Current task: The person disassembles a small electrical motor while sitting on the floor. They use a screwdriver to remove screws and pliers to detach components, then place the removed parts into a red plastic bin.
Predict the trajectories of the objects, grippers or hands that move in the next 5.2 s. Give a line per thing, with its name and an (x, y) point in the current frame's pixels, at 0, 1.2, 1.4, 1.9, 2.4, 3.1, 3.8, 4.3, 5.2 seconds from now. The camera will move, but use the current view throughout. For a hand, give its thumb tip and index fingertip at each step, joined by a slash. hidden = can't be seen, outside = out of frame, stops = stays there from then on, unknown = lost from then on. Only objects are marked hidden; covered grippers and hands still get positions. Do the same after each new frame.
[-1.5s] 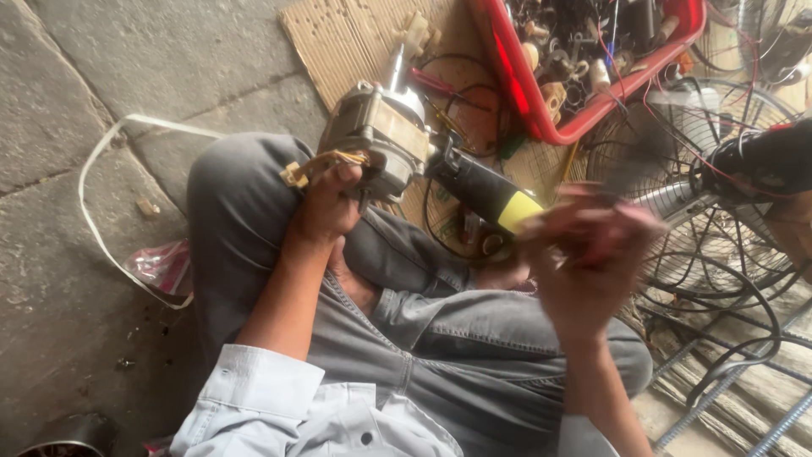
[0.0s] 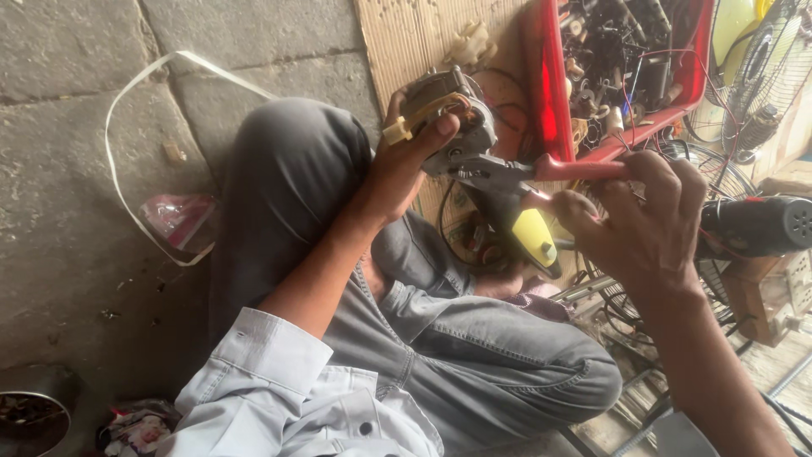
metal fan motor with black and yellow neck: (454, 129) (462, 146) (459, 172) (464, 186) (465, 182) (466, 179) (465, 177) (462, 175) (462, 183)
red-handled pliers: (533, 178) (426, 305) (417, 317) (415, 310) stops
left hand: (447, 121)/(436, 85) (440, 168)/(440, 106) (427, 195)/(434, 120) (434, 231)/(473, 120) (435, 237)/(475, 122) (438, 230)/(464, 107) (434, 228)/(438, 113) (428, 224)/(437, 113) (431, 227)/(460, 120)
right hand: (549, 194)/(563, 194) (443, 331)/(440, 317) (439, 357)/(442, 322) (537, 114)/(525, 100) (532, 116)/(506, 94) (521, 117)/(500, 94) (512, 113)/(510, 98) (491, 111)/(482, 90) (512, 125)/(508, 111)

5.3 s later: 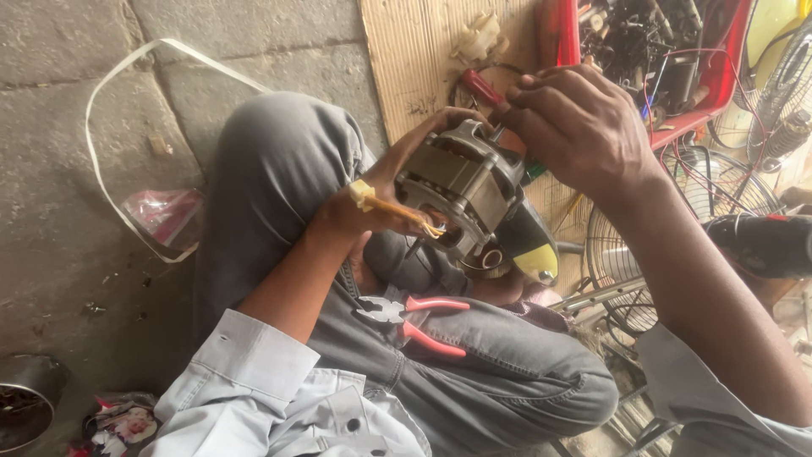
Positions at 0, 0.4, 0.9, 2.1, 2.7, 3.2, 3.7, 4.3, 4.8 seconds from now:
metal fan motor with black and yellow neck: (462, 187) (463, 187) (461, 186) (461, 164) (457, 106) (440, 126) (434, 120) (437, 125) (430, 126)
red-handled pliers: (406, 317) (406, 317) (406, 317) (406, 317) (406, 317) (406, 317) (398, 321) (407, 309) (496, 243)
left hand: (428, 240)/(449, 116) (426, 240)/(447, 115) (423, 238)/(442, 119) (440, 197)/(446, 115) (362, 86)/(413, 76) (445, 132)/(438, 80) (430, 109)/(422, 76) (414, 119)/(415, 76) (427, 123)/(419, 87)
right hand: (503, 122)/(502, 107) (522, 120)/(505, 96) (523, 119)/(503, 96) (488, 207)/(514, 167) (487, 181)/(543, 152) (412, 286)/(436, 264) (397, 341)/(408, 306) (426, 346)/(415, 317) (432, 264)/(496, 265)

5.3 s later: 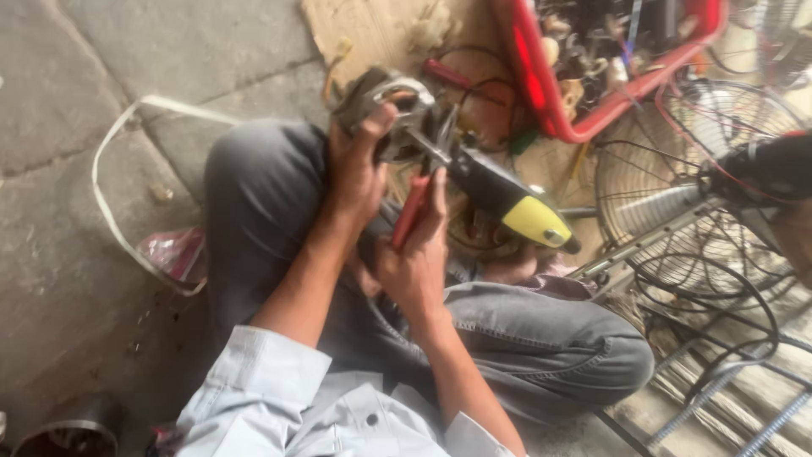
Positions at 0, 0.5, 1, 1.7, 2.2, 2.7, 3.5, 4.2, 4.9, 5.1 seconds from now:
metal fan motor with black and yellow neck: (400, 117) (406, 116) (560, 148) hidden hidden hidden hidden hidden hidden hidden
red-handled pliers: (421, 188) (502, 229) (649, 249) (748, 289) outside (743, 320) (698, 271) outside outside (744, 260)
left hand: (385, 112)/(384, 85) (404, 122)/(385, 77) (618, 265)/outside unknown
right hand: (399, 238)/(467, 187) (502, 280)/(510, 257) (598, 300)/(621, 268) (686, 337)/(737, 332) (759, 381)/(791, 396) (701, 384)/(719, 374) (691, 373)/(672, 275) outside (755, 380)/outside (708, 347)/(748, 265)

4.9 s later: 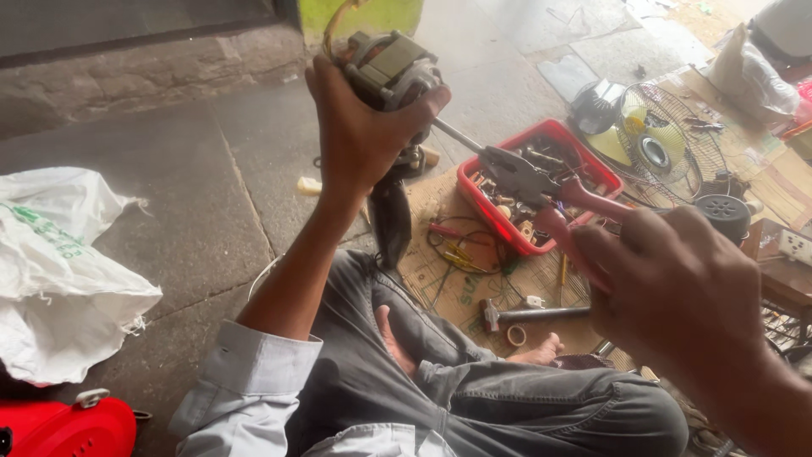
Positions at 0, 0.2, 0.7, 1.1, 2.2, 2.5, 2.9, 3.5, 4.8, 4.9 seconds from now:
metal fan motor with black and yellow neck: (393, 79) (392, 76) (402, 102) (434, 146) (400, 62) (391, 66) (401, 71) (388, 86) (388, 56) (389, 61)
red-handled pliers: (556, 201) (550, 213) (552, 243) (610, 128) (583, 174) (573, 182) (561, 192) (555, 215) (582, 187) (576, 181)
left hand: (436, 99)/(359, 62) (435, 97)/(356, 58) (425, 129)/(383, 60) (450, 203)/(428, 104) (438, 76)/(370, 43) (434, 79)/(359, 48) (451, 90)/(369, 55) (401, 109)/(392, 54) (426, 62)/(358, 35) (431, 69)/(357, 38)
right hand: (587, 265)/(567, 225) (580, 274)/(567, 223) (611, 291)/(574, 261) (650, 121)/(671, 115) (593, 216)/(605, 212) (568, 211)/(592, 220) (570, 228)/(571, 220) (550, 266)/(538, 246) (573, 220)/(590, 217) (564, 210)/(587, 213)

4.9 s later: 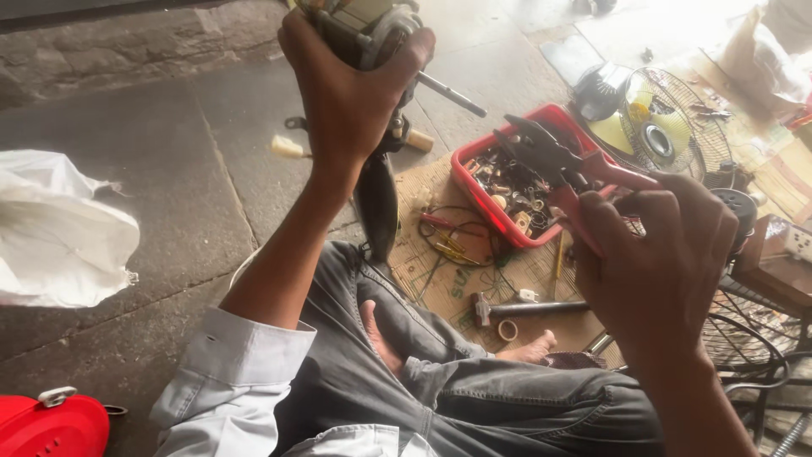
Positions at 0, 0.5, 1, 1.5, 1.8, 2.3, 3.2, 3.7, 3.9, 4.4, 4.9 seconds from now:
metal fan motor with black and yellow neck: (370, 36) (381, 47) (396, 51) (398, 48) (397, 53) (403, 80) (414, 92) (458, 105) (450, 96) (424, 92) (439, 125)
red-handled pliers: (575, 175) (559, 189) (579, 207) (580, 196) (541, 239) (495, 293) (504, 279) (476, 228) (470, 198) (434, 272) (400, 344)
left hand: (417, 45)/(334, 8) (440, 60)/(336, 18) (456, 73)/(352, 21) (450, 73)/(348, 30) (442, 84)/outside (448, 64)/outside (345, 139)/(424, 38) (424, 160)/(488, 35) (421, 137)/(471, 34) (394, 127)/(440, 29) (373, 153)/(486, 85)
right hand: (561, 206)/(585, 211) (567, 224)/(570, 209) (598, 252)/(573, 221) (582, 251)/(566, 233) (523, 278)/(516, 252) (471, 303)/(469, 292) (460, 307)/(518, 263) (419, 234)/(485, 224) (423, 215)/(475, 194) (404, 283)/(433, 261) (525, 256)/(526, 229)

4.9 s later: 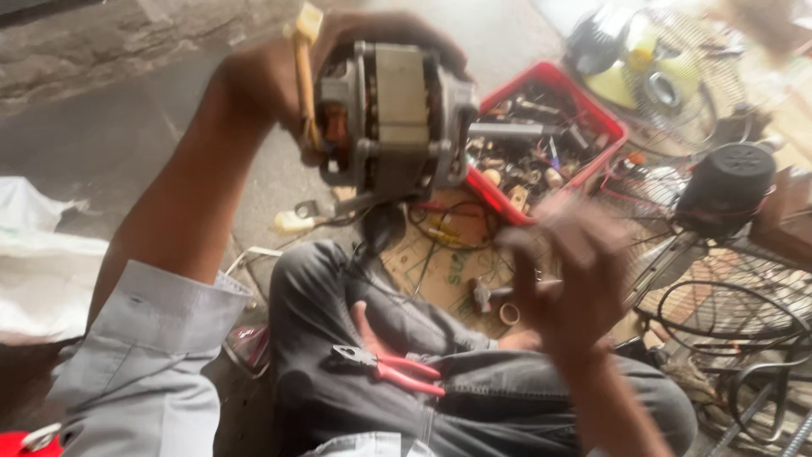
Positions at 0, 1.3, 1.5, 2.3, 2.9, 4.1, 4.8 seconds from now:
metal fan motor with black and yellow neck: (393, 122) (389, 123) (391, 119) (416, 124) (415, 117) (415, 98) (426, 97)
left hand: (317, 166)/(447, 66) (299, 131)/(459, 73) (318, 119)/(435, 30) (477, 208)/(312, 13) (463, 201)/(322, 28) (460, 156)/(337, 46) (463, 165)/(352, 60)
right hand: (513, 256)/(512, 226) (506, 170)/(495, 161) (507, 162)/(499, 142) (519, 184)/(516, 167) (510, 195)/(507, 180) (499, 173)/(504, 158) (505, 179)/(515, 158)

